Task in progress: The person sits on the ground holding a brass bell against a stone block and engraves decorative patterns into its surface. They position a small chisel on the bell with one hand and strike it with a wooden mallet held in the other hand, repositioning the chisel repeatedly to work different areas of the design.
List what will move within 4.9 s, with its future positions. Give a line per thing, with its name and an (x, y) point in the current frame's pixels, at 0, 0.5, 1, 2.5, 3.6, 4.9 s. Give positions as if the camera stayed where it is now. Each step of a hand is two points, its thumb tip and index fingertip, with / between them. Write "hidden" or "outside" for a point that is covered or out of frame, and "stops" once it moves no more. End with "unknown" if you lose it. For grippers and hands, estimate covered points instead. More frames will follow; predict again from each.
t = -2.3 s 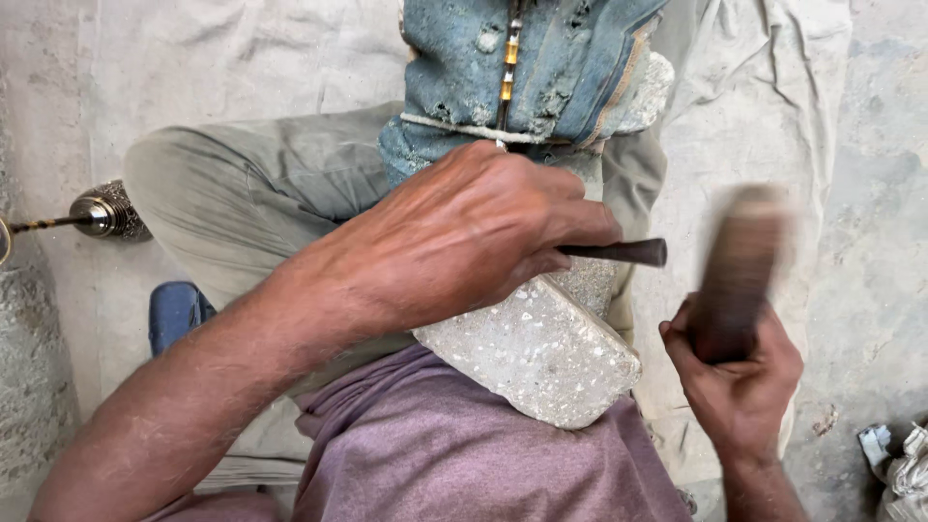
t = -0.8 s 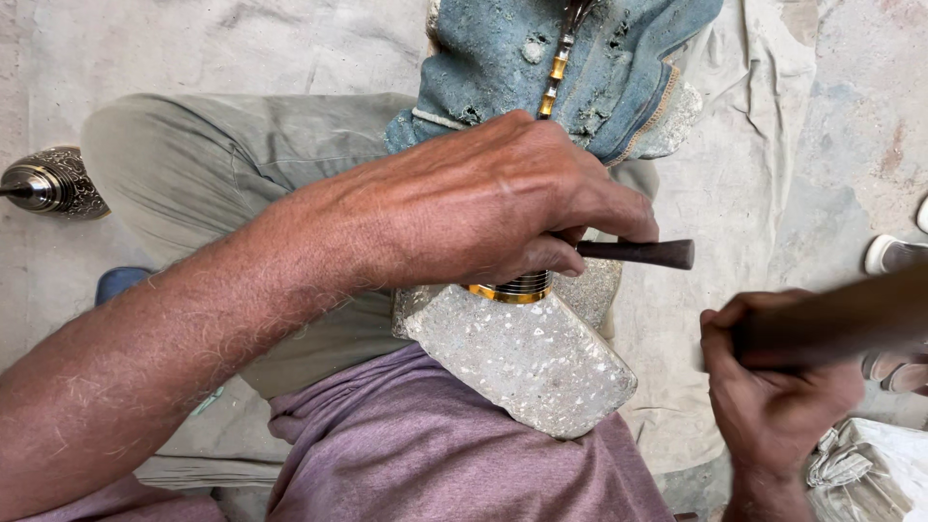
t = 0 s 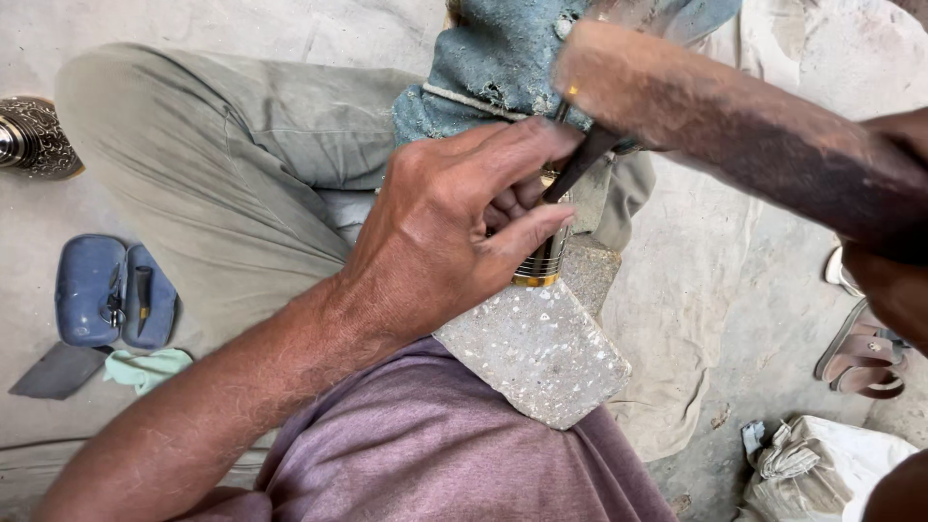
small dark metal chisel: (576, 165) (474, 191) (504, 176) (516, 143) (644, 192) (647, 269)
wooden stick mallet: (754, 130) (672, 62) (700, 35) (864, 45) (887, 241) (740, 365)
left hand: (564, 216)/(565, 144) (529, 205)/(482, 201) (553, 209)/(509, 201) (553, 189)/(530, 127) (608, 239)/(656, 167) (640, 248)/(627, 248)
right hand: (812, 202)/(830, 175) (867, 171)/(874, 135) (818, 85)/(806, 13) (914, 164)/(916, 121) (746, 277)/(784, 253) (653, 314)/(672, 317)

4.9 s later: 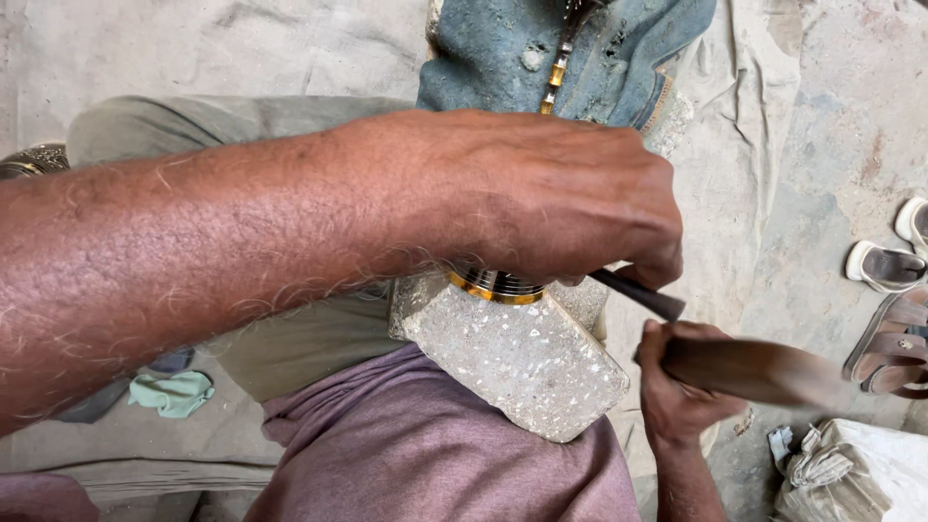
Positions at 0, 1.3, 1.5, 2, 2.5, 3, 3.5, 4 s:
small dark metal chisel: (624, 286) (567, 175) (555, 168) (621, 214) (619, 233) (601, 300) (636, 243) (628, 254)
wooden stick mallet: (742, 371) (755, 121) (825, 88) (838, 337) (787, 313) (792, 420) (842, 404) (735, 318)
left hand: (615, 266)/(603, 266) (552, 227)/(564, 151) (556, 221)/(558, 147) (582, 254)/(630, 187) (574, 267)/(625, 211) (591, 276)/(575, 279) (593, 268)/(638, 236) (569, 265)/(659, 243)
right hand: (653, 322)/(671, 325) (758, 219)/(797, 127) (784, 190)/(818, 118) (764, 332)/(825, 271) (683, 359)/(710, 340) (663, 342)/(692, 346) (690, 348)/(736, 349) (650, 348)/(671, 342)

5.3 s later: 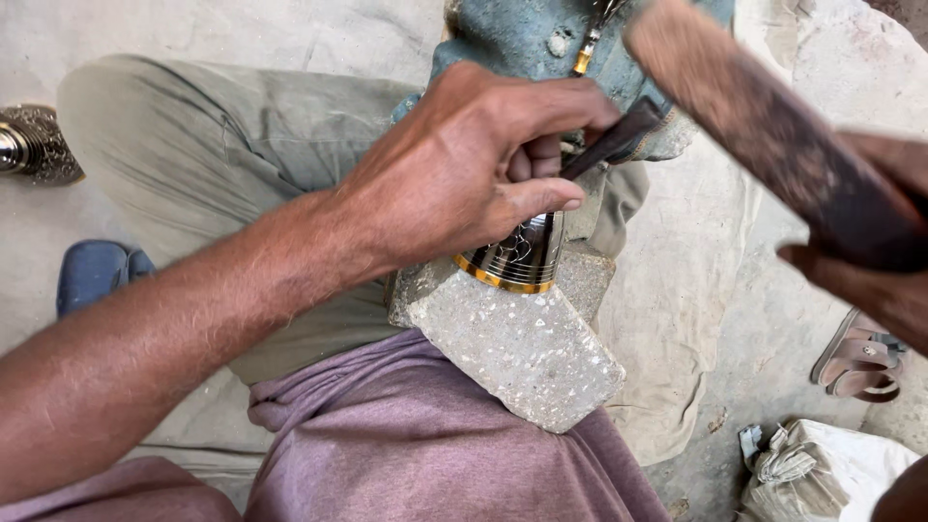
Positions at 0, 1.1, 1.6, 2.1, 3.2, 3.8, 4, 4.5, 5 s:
small dark metal chisel: (603, 148) (628, 230) (634, 283) (631, 284) (531, 202) (610, 214) (630, 224) (628, 282) (613, 347)
wooden stick mallet: (776, 138) (788, 307) (696, 329) (769, 362) (853, 115) (881, 180) (804, 232) (781, 362) (702, 372)
left hand: (579, 206)/(609, 127) (594, 268)/(642, 210) (598, 272)/(646, 272) (614, 255)/(618, 263) (554, 237)/(529, 195) (597, 260)/(626, 191) (594, 260)/(626, 210) (593, 272)/(612, 258) (598, 303)/(574, 305)
right hand: (787, 237)/(798, 166) (676, 319)/(711, 292) (628, 317)/(650, 317) (663, 321)/(688, 323) (818, 208)/(827, 179) (784, 281)/(798, 276) (734, 312)/(749, 311) (653, 329)/(678, 325) (672, 321)/(686, 332)

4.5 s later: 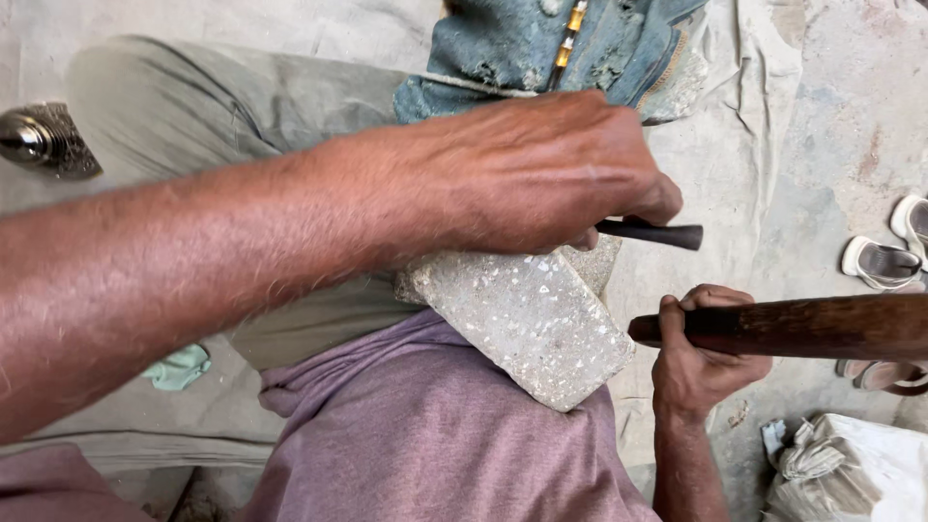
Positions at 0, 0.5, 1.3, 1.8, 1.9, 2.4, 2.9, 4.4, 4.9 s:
small dark metal chisel: (635, 231) (621, 291) (540, 67) (641, 207) (642, 212) (639, 227) (635, 176) (593, 115) (636, 169)
wooden stick mallet: (798, 326) (716, 340) (760, 253) (703, 260) (699, 263) (754, 318) (775, 256) (700, 84) (756, 170)
left hand: (600, 223)/(618, 207) (605, 248)/(581, 251) (545, 147)/(557, 67) (599, 219)/(665, 184) (596, 217)/(660, 195) (618, 190)/(620, 211) (596, 213)/(648, 153) (582, 169)/(591, 98) (598, 212)/(634, 153)
right hand: (665, 302)/(690, 294) (683, 292)/(698, 299) (643, 288)/(678, 267) (623, 281)/(648, 271) (622, 279)/(647, 271) (647, 274)/(681, 275) (685, 267)/(728, 247) (767, 135)/(782, 99) (714, 241)/(745, 214)

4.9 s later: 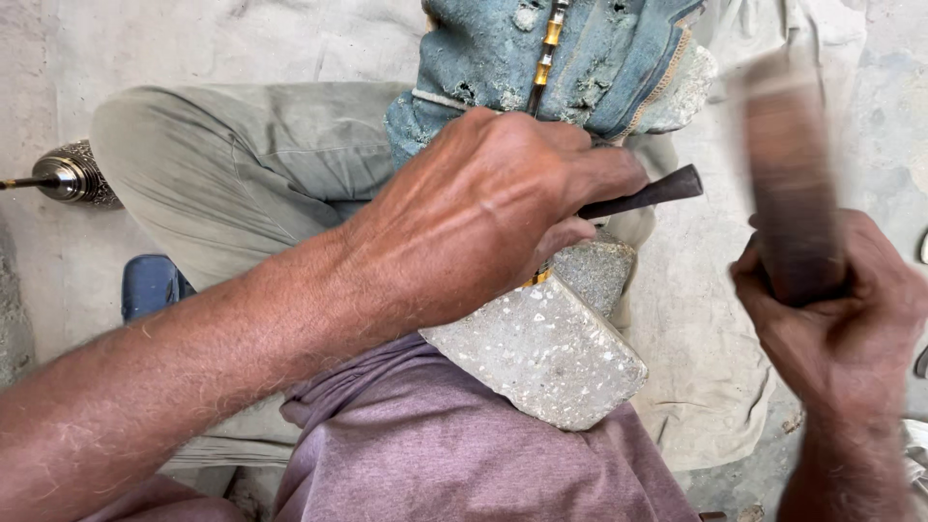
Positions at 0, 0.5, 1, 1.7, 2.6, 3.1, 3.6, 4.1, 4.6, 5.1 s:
small dark metal chisel: (632, 199) (633, 253) (650, 192) (643, 219) (618, 141) (553, 89) (485, 116) (548, 108) (610, 120) (639, 180)
wooden stick mallet: (790, 181) (800, 334) (812, 289) (861, 301) (902, 146) outside outside (695, 35) (776, 80) (813, 207)
left hand: (590, 245)/(629, 181) (582, 262)/(633, 230) (599, 229)/(671, 169) (583, 227)/(668, 202) (586, 199)/(618, 115) (556, 161)/(535, 108) (536, 152)/(480, 139) (564, 167)/(542, 106) (590, 187)/(607, 105) (600, 232)/(639, 165)
right hand: (741, 261)/(776, 232) (680, 300)/(707, 306) (668, 305)/(699, 296) (691, 291)/(725, 279) (792, 227)/(844, 176) (854, 143)/(890, 114) (895, 121)/(906, 98) (859, 92)/(844, 48) (782, 181)/(814, 155) (744, 271)/(770, 268)

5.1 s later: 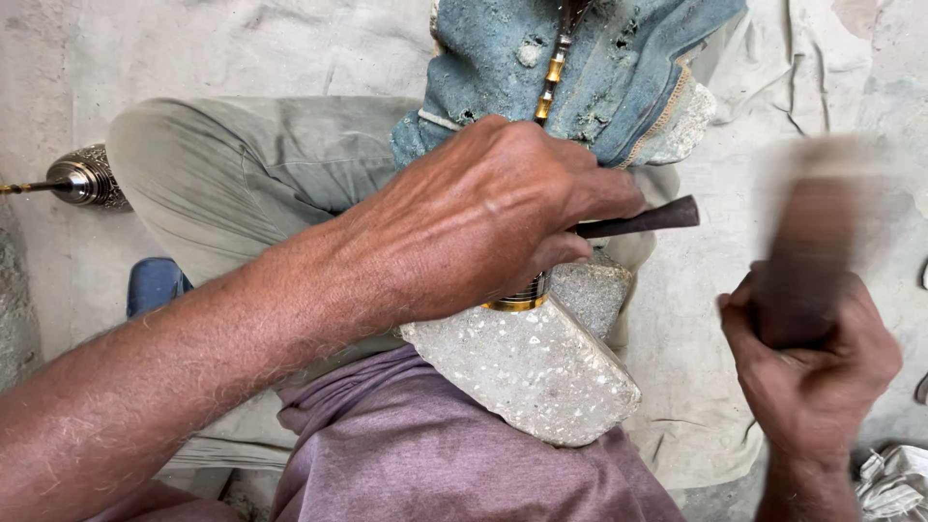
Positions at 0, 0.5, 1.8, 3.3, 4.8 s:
small dark metal chisel: (626, 223) (595, 158) (543, 145) (482, 127) (467, 107)
wooden stick mallet: (805, 244) (838, 291) outside outside outside
left hand: (588, 271)/(626, 208) (567, 218)/(614, 126) (527, 211)/(546, 121) (516, 188)/(482, 142) (503, 167)/(482, 121)
right hand: (736, 302)/(761, 301) (722, 306)/(771, 284) (880, 163)/(927, 92) (874, 194)/outside (873, 168)/outside

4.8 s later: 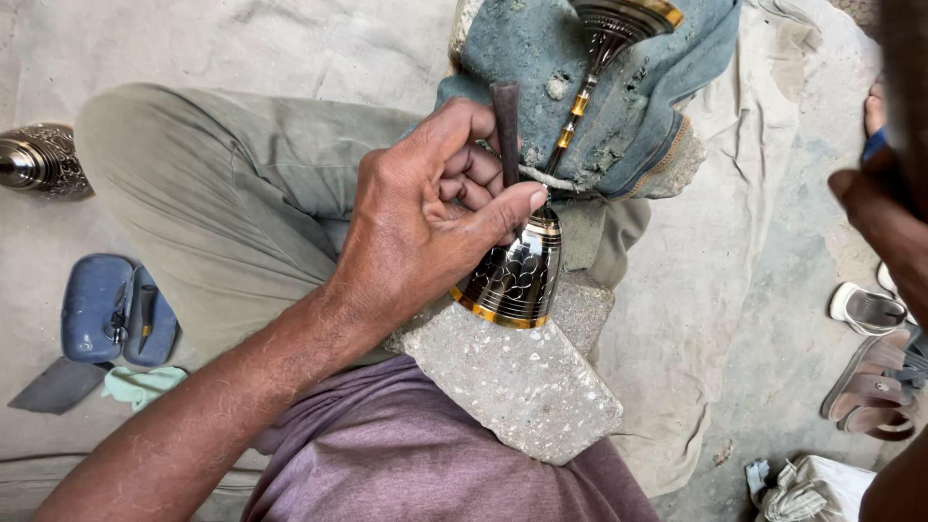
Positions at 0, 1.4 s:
small dark metal chisel: (508, 139) (570, 236)
wooden stick mallet: (908, 94) (846, 165)
left hand: (535, 193)/(519, 153) (563, 289)/(570, 211)
right hand: (802, 215)/(845, 176) (778, 263)/(785, 273)

